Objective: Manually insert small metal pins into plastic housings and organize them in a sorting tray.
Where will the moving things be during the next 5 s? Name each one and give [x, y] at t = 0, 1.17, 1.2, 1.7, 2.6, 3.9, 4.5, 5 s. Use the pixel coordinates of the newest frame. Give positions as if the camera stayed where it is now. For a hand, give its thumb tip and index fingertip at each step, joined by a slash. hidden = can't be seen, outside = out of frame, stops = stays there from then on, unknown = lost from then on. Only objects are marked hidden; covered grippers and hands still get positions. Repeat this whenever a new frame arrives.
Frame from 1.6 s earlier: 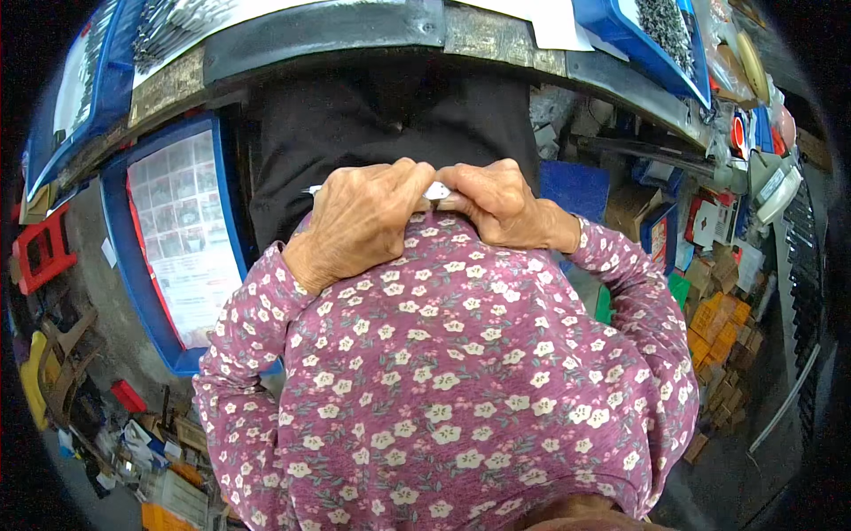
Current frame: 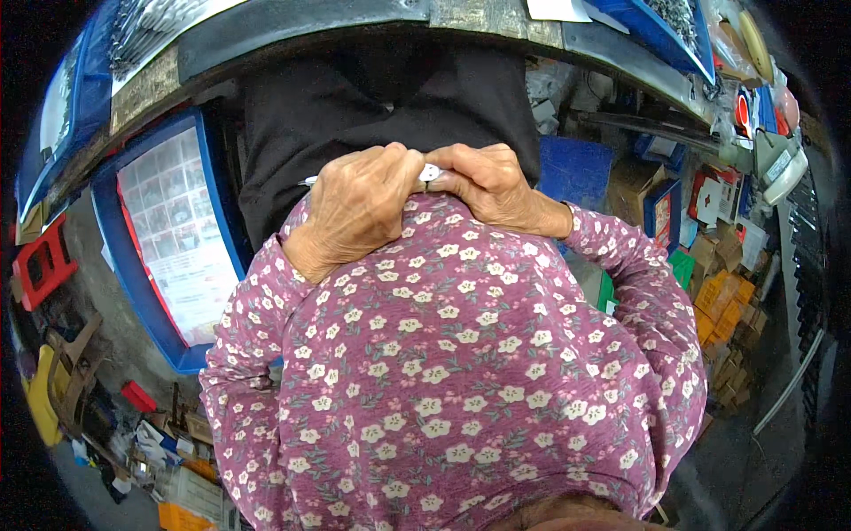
metal compass with white plastic head: [424, 174] [411, 136] [412, 133] [384, 71] [381, 3] outside outside outside
left hand: [408, 180]/[408, 172] [409, 148]/[399, 141] [407, 146]/[399, 137] [379, 77]/[376, 76] [370, 12]/[377, 9] outside outside/[388, 1] outside
right hand: [433, 183]/[428, 166] [458, 118]/[448, 109] [468, 100]/[457, 95] outside outside outside outside outside

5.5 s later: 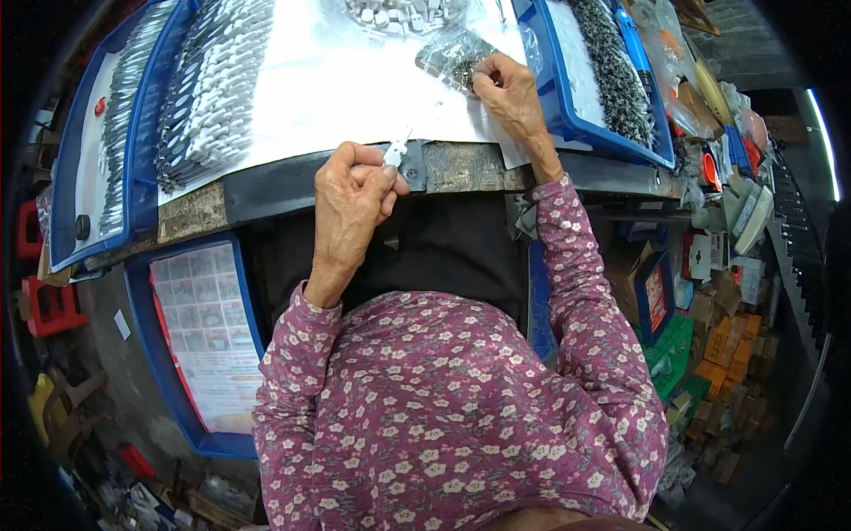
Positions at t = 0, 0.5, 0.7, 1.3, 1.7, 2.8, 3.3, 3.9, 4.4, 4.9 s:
metal compass with white plastic head: [394, 157] [389, 157] [385, 156] [374, 161] [378, 162] [390, 163] [368, 159] [369, 160] [361, 168] [325, 157]
left hand: [394, 165]/[388, 165] [389, 166]/[384, 167] [386, 164]/[380, 164] [379, 168]/[373, 168] [379, 170]/[372, 168] [386, 173]/[382, 170] [371, 159]/[369, 161] [365, 150]/[365, 163] [363, 150]/[362, 164] [340, 148]/[337, 152]
right hand: [479, 78]/[480, 80] [476, 72]/[477, 69] [450, 96]/[445, 88] [394, 159]/[397, 153] [395, 159]/[400, 154] [398, 158]/[396, 141] [380, 135]/[374, 141] [380, 133]/[374, 142] [380, 128]/[375, 139] [358, 150]/[336, 138]

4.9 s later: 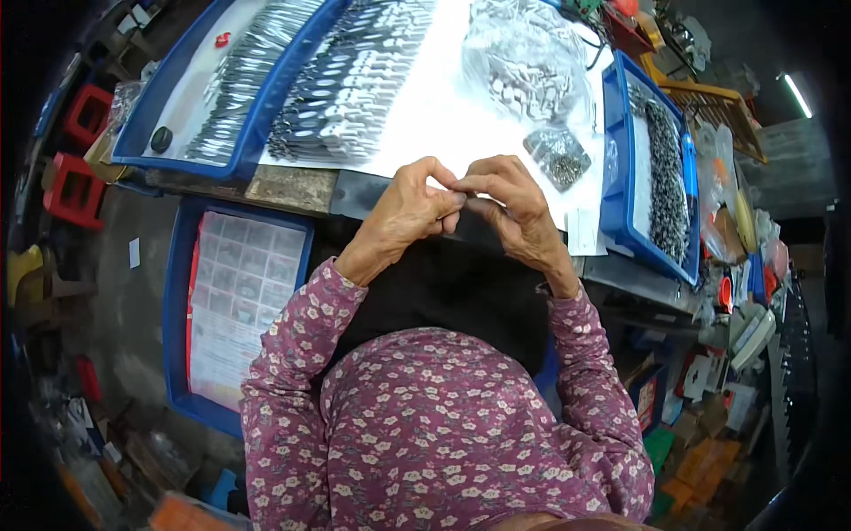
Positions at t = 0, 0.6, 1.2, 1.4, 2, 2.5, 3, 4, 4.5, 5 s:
metal compass with white plastic head: [455, 194] [361, 56] [374, 32] [373, 36] [379, 34] hidden hidden hidden hidden hidden
pointed silver compass leg: hidden hidden hidden hidden hidden hidden hidden [221, 49] [400, 150] [484, 232]
silver compass leg with lead holder: hidden hidden hidden hidden hidden hidden hidden hidden [660, 159] [536, 210]
left hand: [466, 192]/[458, 193] [320, 73]/[324, 53] [229, 99]/[226, 93] [230, 102]/[226, 97] [220, 110]/[227, 100] [231, 116]/[234, 105] [227, 117]/[228, 110] [195, 63]/[196, 58] [382, 153]/[365, 128] [472, 202]/[473, 201]
right hand: [475, 199]/[463, 182] [418, 62]/[426, 56] [399, 31]/[402, 22] [398, 32]/[400, 25] [412, 30]/[410, 22] [447, 77]/[447, 68] [564, 154]/[565, 144] [615, 163]/[619, 161] [664, 152]/[658, 156] [534, 210]/[529, 213]

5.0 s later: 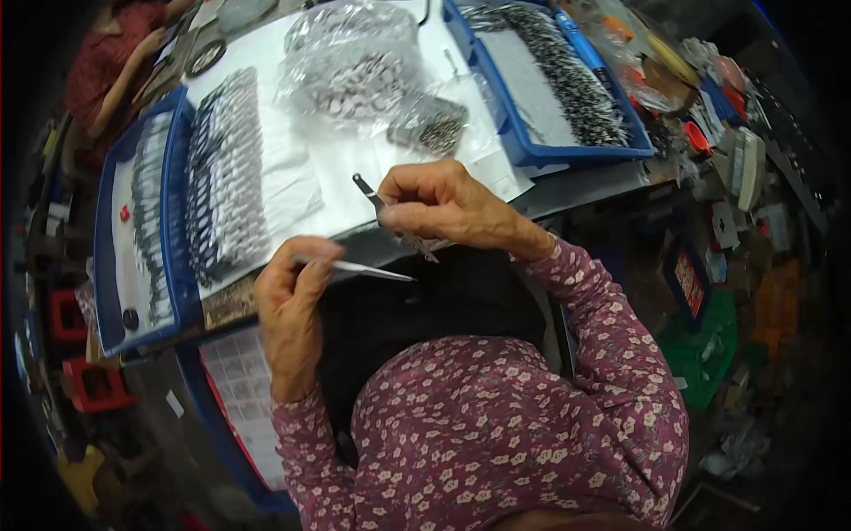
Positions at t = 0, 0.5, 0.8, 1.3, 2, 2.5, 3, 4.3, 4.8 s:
pointed silver compass leg: [356, 268] [360, 283] [363, 284] [379, 290] [377, 292] [375, 290] [376, 290] [368, 242] [365, 246]
silver compass leg with lead holder: [392, 216] [371, 258] [374, 277] [387, 283] [383, 287] [381, 288] [382, 289] [373, 242] [369, 246]
left hand: [327, 253]/[333, 247] [344, 247]/[339, 240] [342, 247]/[340, 244] [358, 250]/[354, 248] [357, 247]/[352, 251] [363, 252]/[361, 257] [386, 254]/[383, 252] [373, 249]/[370, 250] [367, 249]/[363, 250]
right hand: [385, 220]/[390, 221] [363, 255]/[354, 234] [361, 270]/[353, 243] [370, 284]/[350, 239] [362, 282]/[350, 232] [376, 251]/[357, 233] [382, 244]/[375, 241] [374, 103]/[376, 86] [387, 181]/[376, 179]

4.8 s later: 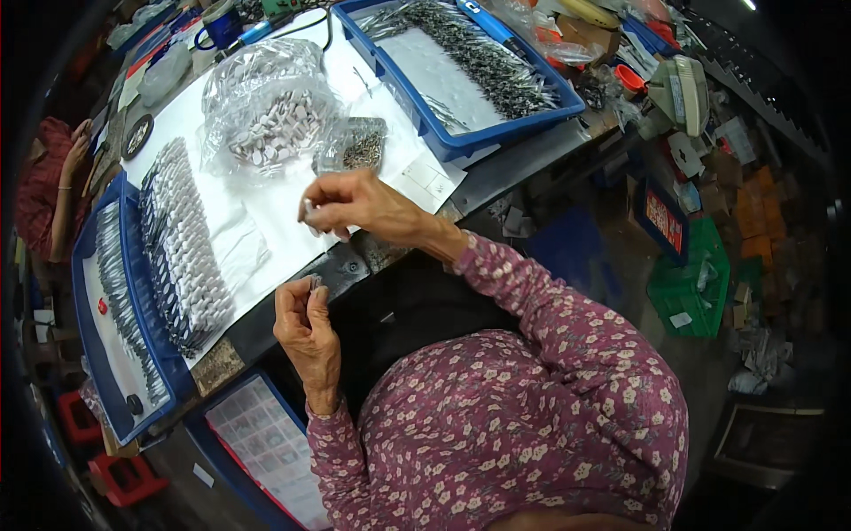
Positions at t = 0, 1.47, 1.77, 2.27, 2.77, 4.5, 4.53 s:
pointed silver compass leg: [315, 284] [334, 291] [336, 292] [341, 300] [375, 347] hidden hidden
silver compass leg with lead holder: [319, 283] [338, 288] [340, 288] hidden hidden hidden hidden
white plastic compass head: [310, 212] [350, 265] [350, 266] [351, 284] [387, 336] [428, 369] [428, 369]
left hand: [317, 287]/[315, 289] [340, 293]/[334, 293] [341, 294]/[334, 293] [350, 298]/[341, 300] [382, 349]/[371, 343] [422, 381]/[418, 367] [422, 380]/[418, 367]
right hand: [314, 220]/[306, 220] [352, 243]/[355, 252] [352, 246]/[357, 255] [354, 265]/[364, 271] [395, 333]/[389, 332] [434, 375]/[426, 362] [434, 374]/[426, 362]

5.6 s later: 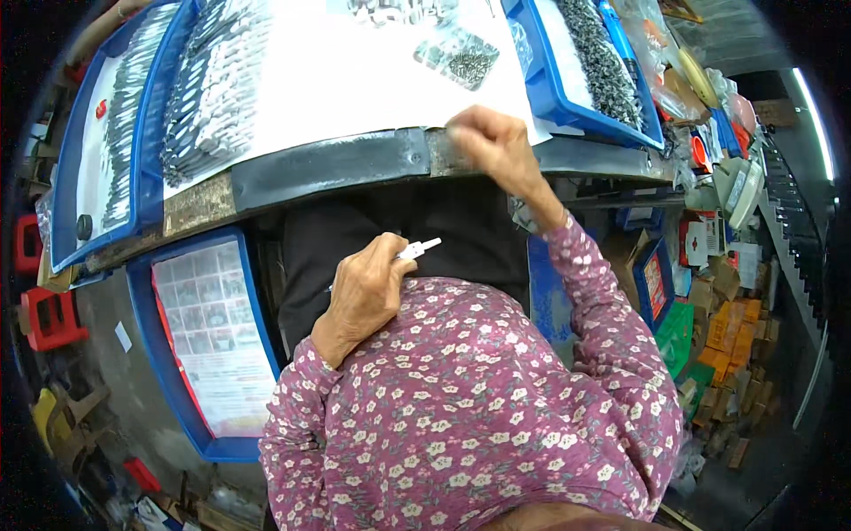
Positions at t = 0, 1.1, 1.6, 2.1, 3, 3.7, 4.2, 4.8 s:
white plastic compass head: [415, 250] [374, 170] [368, 139] [377, 136] [376, 134] [370, 132] [372, 132] [379, 130]
left hand: [405, 259]/[401, 251] [373, 188]/[371, 184] [369, 144]/[365, 141] [377, 145]/[371, 139] [375, 142]/[370, 137] [367, 139]/[363, 138] [369, 144]/[364, 140] [378, 147]/[372, 143]
right hand: [457, 137]/[451, 134] [476, 58]/[475, 58] [473, 57]/[470, 60] [458, 66]/[458, 61] [465, 59]/[459, 60] [387, 121]/[387, 108] [387, 120]/[387, 107] [388, 123]/[386, 99]

